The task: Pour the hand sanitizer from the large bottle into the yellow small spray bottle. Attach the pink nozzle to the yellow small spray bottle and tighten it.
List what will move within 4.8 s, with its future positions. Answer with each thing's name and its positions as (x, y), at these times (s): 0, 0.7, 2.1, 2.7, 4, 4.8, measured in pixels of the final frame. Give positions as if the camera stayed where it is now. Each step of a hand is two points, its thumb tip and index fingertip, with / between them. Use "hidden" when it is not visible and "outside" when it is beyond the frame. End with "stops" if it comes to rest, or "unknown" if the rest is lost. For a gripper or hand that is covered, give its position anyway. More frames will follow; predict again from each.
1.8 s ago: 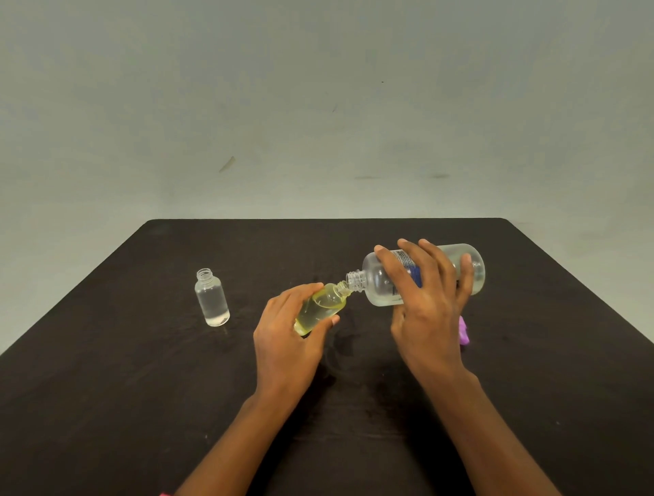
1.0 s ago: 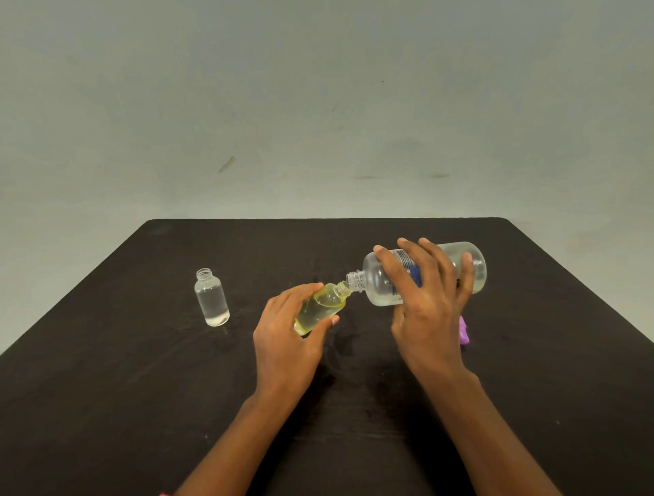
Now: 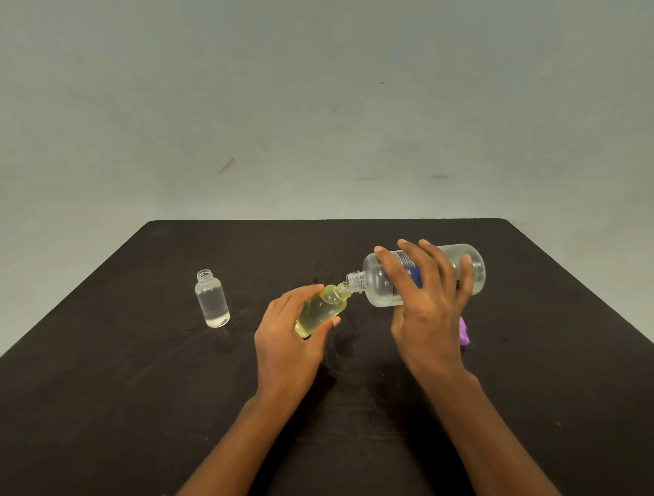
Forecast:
large clear sanitizer bottle with blue label: (417, 275) (385, 272) (348, 279) stops
yellow small spray bottle: (323, 310) (303, 298) (286, 301) (291, 299) (298, 293) (309, 296)
pink spray nozzle: hidden hidden (428, 346) (387, 228) (320, 268) (329, 275)
left hand: (339, 320)/(327, 285) (318, 307)/(301, 283) (301, 305)/(281, 288) (307, 304)/(287, 283) (308, 303)/(296, 266) (315, 306)/(303, 272)
right hand: (412, 295)/(386, 243) (363, 292)/(405, 237) (421, 348)/(432, 332) (379, 234)/(375, 213) (316, 272)/(305, 263) (332, 277)/(306, 273)

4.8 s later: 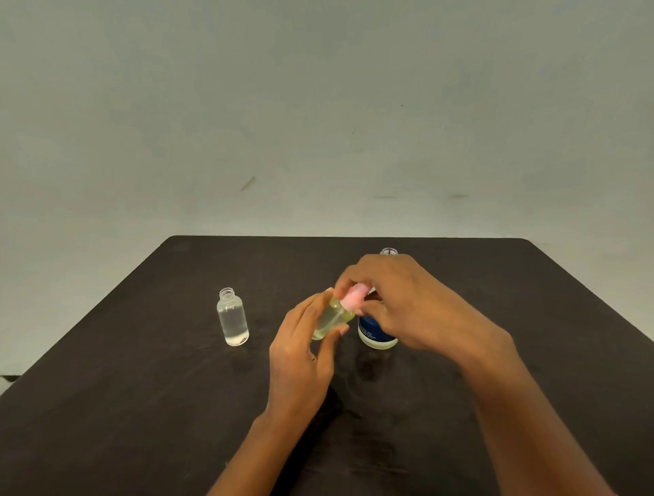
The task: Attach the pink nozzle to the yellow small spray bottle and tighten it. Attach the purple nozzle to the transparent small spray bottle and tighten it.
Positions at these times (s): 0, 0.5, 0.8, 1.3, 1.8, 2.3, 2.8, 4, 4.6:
yellow small spray bottle: (332, 318) (338, 319) (328, 316) (332, 317) (321, 312) (323, 311) (315, 309) (309, 325) (312, 325)
pink spray nozzle: (355, 298) (359, 298) (354, 294) (355, 294) (342, 290) (347, 286) (337, 287) (308, 300) (310, 295)
purple spray nozzle: (473, 316) (473, 316) (473, 316) (473, 316) (473, 316) (473, 316) (473, 316) (473, 316) (490, 354)
left hand: (338, 329)/(327, 293) (338, 334)/(331, 295) (334, 330)/(326, 290) (334, 332)/(325, 291) (324, 325)/(315, 286) (324, 327)/(315, 286) (319, 324)/(309, 285) (319, 327)/(304, 308) (322, 326)/(303, 304)
right hand: (357, 300)/(331, 296) (337, 289)/(371, 303) (333, 306)/(333, 286) (334, 308)/(336, 295) (345, 288)/(330, 277) (327, 286)/(332, 286) (317, 290)/(319, 279) (438, 297)/(454, 296) (481, 354)/(487, 343)

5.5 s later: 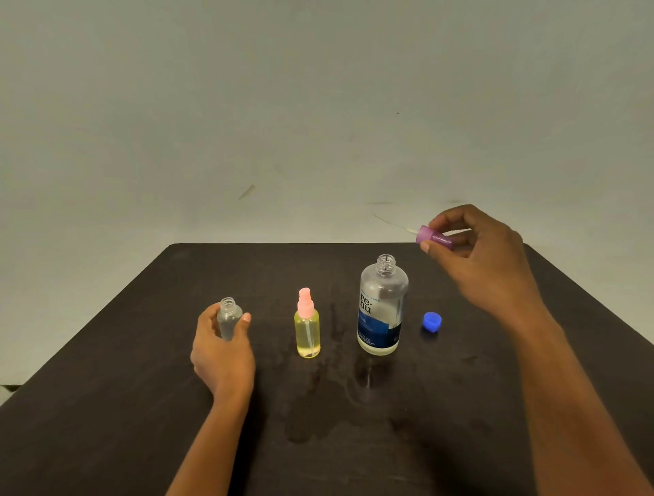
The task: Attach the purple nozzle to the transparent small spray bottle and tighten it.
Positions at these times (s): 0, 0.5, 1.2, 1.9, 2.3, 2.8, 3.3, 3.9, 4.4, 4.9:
transparent small spray bottle: (229, 320) (277, 314) (294, 321) (319, 329) (326, 332) (326, 338) (327, 340) (327, 345) (325, 344) (324, 341)
purple spray nozzle: (432, 237) (391, 245) (384, 251) (344, 299) (346, 307) (344, 316) (346, 318) (350, 316) (350, 313) (346, 308)
left hand: (242, 313)/(222, 301) (305, 311)/(274, 286) (321, 318)/(294, 291) (343, 330)/(319, 297) (347, 331)/(324, 296) (347, 333)/(332, 300) (349, 337)/(334, 303) (352, 340)/(334, 307) (351, 338)/(334, 303) (350, 337)/(332, 300)
right hand: (419, 234)/(429, 229) (387, 249)/(378, 230) (380, 254)/(372, 239) (336, 307)/(327, 294) (328, 306)/(351, 310) (336, 292)/(340, 294) (336, 295)/(366, 324) (350, 317)/(341, 313) (343, 333)/(333, 311) (334, 320)/(331, 310)

